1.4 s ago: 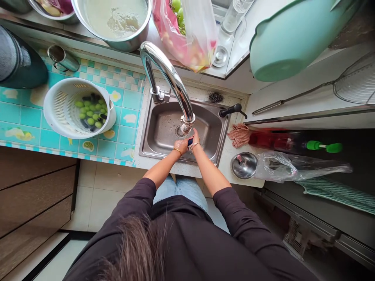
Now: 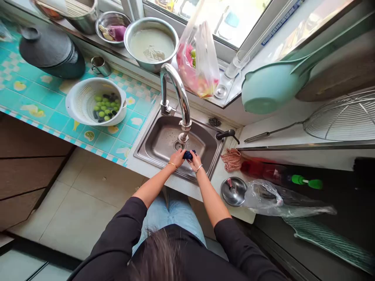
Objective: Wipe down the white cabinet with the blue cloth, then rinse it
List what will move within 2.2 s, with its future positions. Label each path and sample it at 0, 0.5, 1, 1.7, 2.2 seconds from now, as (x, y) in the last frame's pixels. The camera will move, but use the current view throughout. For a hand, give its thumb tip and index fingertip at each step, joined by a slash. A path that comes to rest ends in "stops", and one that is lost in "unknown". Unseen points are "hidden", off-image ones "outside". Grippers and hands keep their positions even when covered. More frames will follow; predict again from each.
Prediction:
dark blue cloth: (188, 155) (142, 195) outside outside outside
left hand: (184, 158)/(186, 153) (146, 200)/(142, 188) outside outside outside
right hand: (191, 149)/(189, 151) (135, 194)/(139, 184) outside outside outside

